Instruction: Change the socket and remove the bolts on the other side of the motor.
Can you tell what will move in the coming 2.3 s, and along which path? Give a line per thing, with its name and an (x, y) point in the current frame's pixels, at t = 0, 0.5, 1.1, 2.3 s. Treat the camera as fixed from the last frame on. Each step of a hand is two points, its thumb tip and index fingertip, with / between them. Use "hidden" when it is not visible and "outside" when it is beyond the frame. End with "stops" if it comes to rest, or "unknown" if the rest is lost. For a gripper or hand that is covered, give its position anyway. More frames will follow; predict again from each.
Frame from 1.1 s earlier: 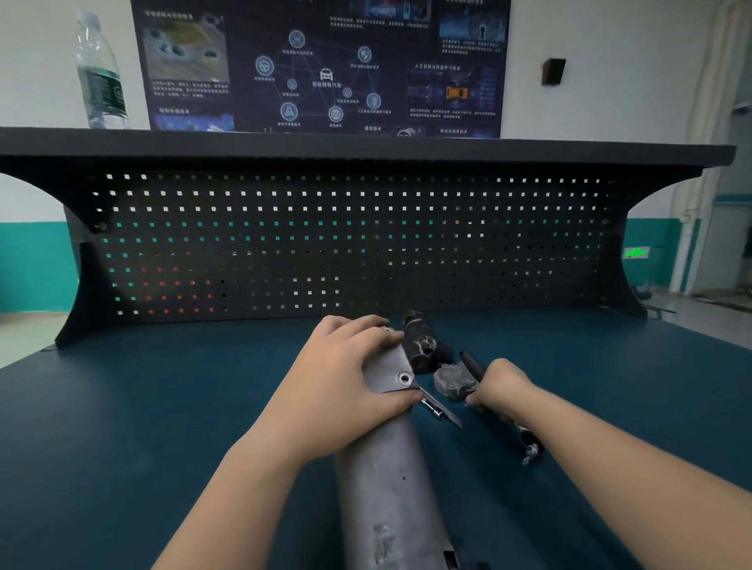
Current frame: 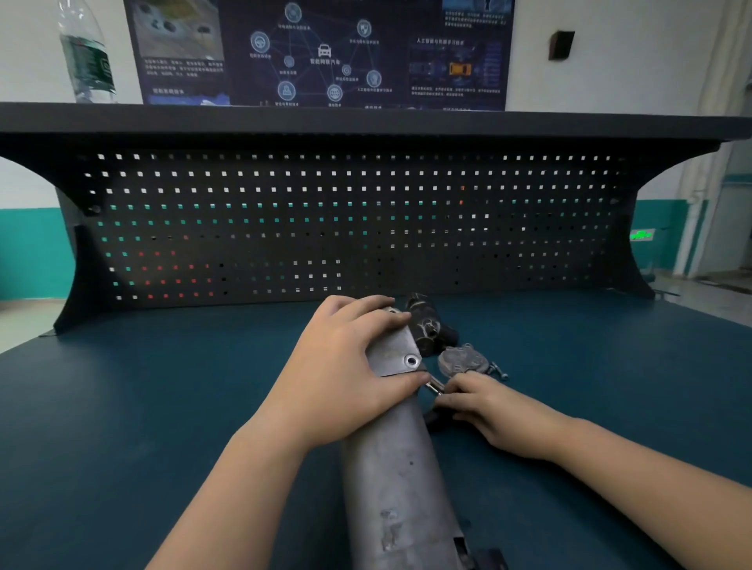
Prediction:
square metal cover plate: (392, 348) (392, 346) (371, 344) (560, 394)
left hand: (425, 382)/(412, 316) (427, 378)/(415, 307) (403, 398)/(343, 264) (378, 432)/(263, 421)
right hand: (448, 409)/(425, 399) (462, 402)/(444, 397) (365, 380)/(351, 313) (422, 552)/(432, 451)

